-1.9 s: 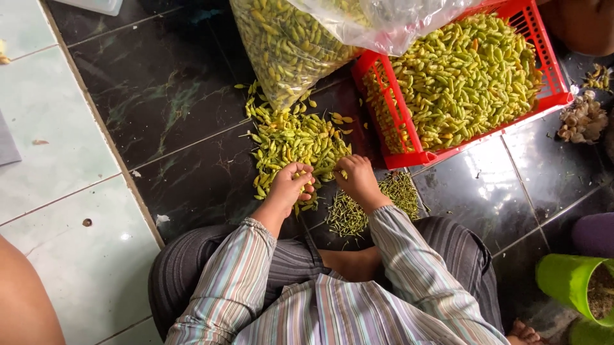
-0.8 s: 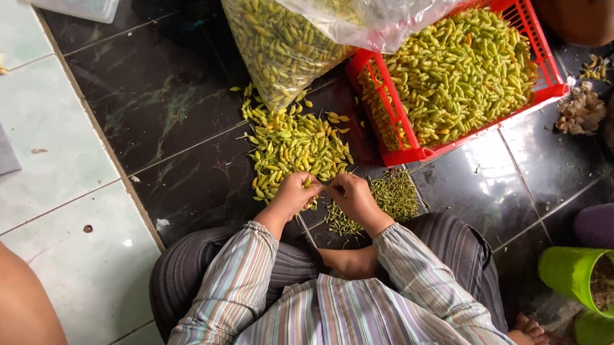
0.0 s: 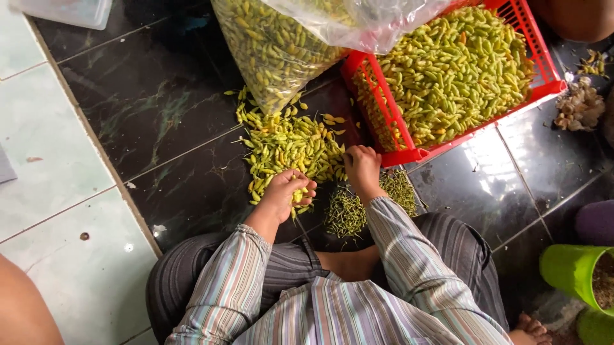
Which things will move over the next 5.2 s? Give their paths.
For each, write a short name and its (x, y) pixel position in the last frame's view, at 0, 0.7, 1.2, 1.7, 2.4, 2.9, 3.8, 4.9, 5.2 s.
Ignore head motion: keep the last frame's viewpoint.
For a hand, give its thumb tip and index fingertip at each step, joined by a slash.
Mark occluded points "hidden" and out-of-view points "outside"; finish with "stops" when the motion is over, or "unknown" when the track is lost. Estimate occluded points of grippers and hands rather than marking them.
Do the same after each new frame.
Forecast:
right hand: (343, 157)/(347, 155) (334, 182)/(333, 184) (320, 191)/(320, 189) (316, 189)/(317, 185) (327, 176)/(327, 168) (317, 176)/(318, 180) (328, 180)/(327, 172) (323, 173)/(324, 169) (314, 175)/(318, 175)

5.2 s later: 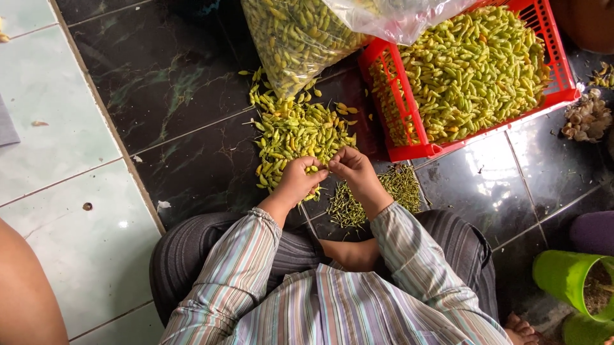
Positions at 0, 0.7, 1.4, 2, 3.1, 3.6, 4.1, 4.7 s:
left hand: (327, 173)/(324, 168) (318, 161)/(319, 160) (323, 172)/(320, 174) (319, 161)/(323, 159) (303, 149)/(311, 154) (306, 148)/(313, 153) (296, 141)/(312, 151) (314, 157)/(311, 156)
right hand: (328, 164)/(333, 164) (335, 165)/(341, 163) (333, 177)/(336, 176) (339, 162)/(348, 158) (338, 167)/(347, 164) (343, 165)/(344, 161) (341, 155)/(340, 142) (342, 165)/(346, 157)

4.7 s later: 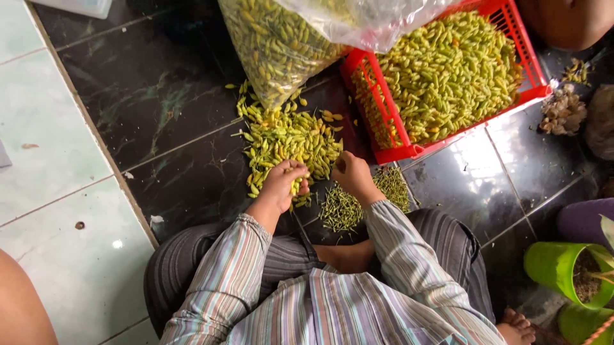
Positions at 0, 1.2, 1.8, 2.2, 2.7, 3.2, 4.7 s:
pile of yellow-green chilies: (288, 142) (288, 142) (288, 142) (288, 142) (268, 158) (268, 166) (292, 148)
handful of destemmed chilies: (296, 184) (282, 182) (408, 102) hidden hidden hidden hidden
left hand: (306, 167)/(302, 167) (287, 164)/(293, 165) (413, 55)/(408, 66) (292, 112)/(293, 108) (232, 142)/(222, 137) (248, 101)/(234, 89) (275, 182)/(265, 170)
right hand: (335, 173)/(338, 165) (316, 161)/(319, 169) (337, 184)/(342, 182) (328, 179)/(328, 183) (301, 144)/(309, 127) (273, 119)/(278, 96) (315, 209)/(310, 207)

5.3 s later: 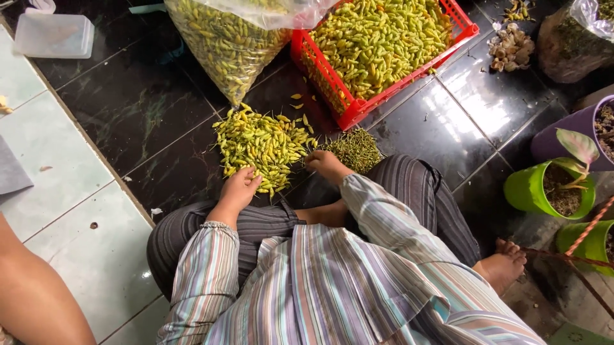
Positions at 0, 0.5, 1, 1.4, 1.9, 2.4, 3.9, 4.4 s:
pile of green chili stems: (353, 151) (360, 144) (360, 146) (366, 150) (377, 143) (384, 141) (406, 133) (406, 133)
left hand: (263, 178)/(254, 171) (267, 175)/(256, 169) (270, 178)/(261, 170) (279, 175)/(271, 167) (283, 172)/(274, 163) (280, 174)/(272, 166) (281, 170)/(275, 161) (276, 174)/(267, 167)
right hand: (310, 168)/(304, 164) (339, 148)/(339, 149) (348, 161)/(355, 164) (353, 186)/(356, 186) (337, 146)/(339, 135) (352, 133)/(355, 132) (334, 150)/(330, 149) (338, 135)/(339, 123)

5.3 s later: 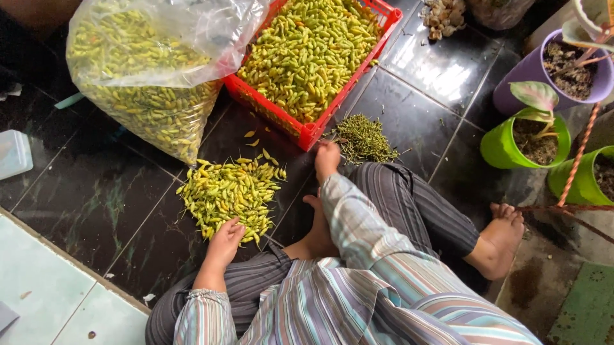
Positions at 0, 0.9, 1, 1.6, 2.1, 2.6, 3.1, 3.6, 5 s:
pile of green chili stems: (363, 140) (365, 142) (356, 142) (355, 131) (355, 131) (355, 131) (355, 136) (361, 133) (377, 129)
left hand: (246, 226)/(238, 220) (242, 230)/(235, 223) (242, 227)/(235, 221) (231, 219)/(228, 210) (229, 221)/(225, 216) (231, 225)/(222, 219) (232, 229)/(225, 222) (231, 233)/(223, 225) (270, 232)/(300, 209)
right hand: (323, 147)/(319, 143) (340, 136)/(342, 136) (352, 126)/(355, 125) (520, 190)/(521, 189) (555, 225)/(559, 226) (334, 143)/(331, 141) (343, 120)/(341, 120) (349, 146)/(353, 154) (349, 153)/(343, 152)

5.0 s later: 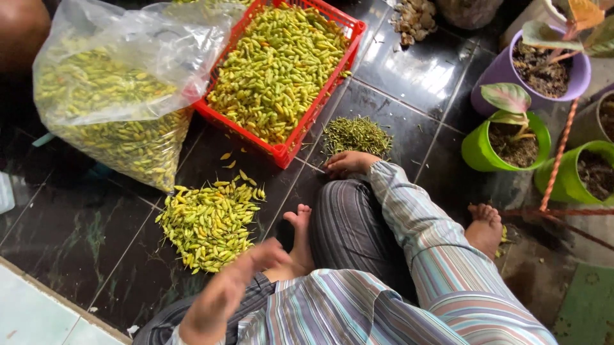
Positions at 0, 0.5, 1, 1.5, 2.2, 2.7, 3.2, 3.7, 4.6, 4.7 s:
pile of yellow-green chilies: (208, 223) (208, 223) (208, 223) (208, 223) (208, 223) (212, 236) (215, 235) (226, 229) (232, 224) (227, 224)
pile of green chili stems: (357, 137) (361, 127) (361, 127) (359, 124) (355, 138) stops
left hand: (241, 264)/(274, 234) (283, 210)/(304, 198) (308, 313)/(318, 283) unknown
right hand: (331, 164)/(325, 164) (320, 149)/(320, 146) (314, 120)/(315, 118) (337, 127)/(339, 127) (269, 206)/(267, 200) (234, 223)/(225, 203) (227, 240)/(210, 223) (267, 205)/(267, 200) (249, 225)/(263, 186) (244, 221)/(258, 185)

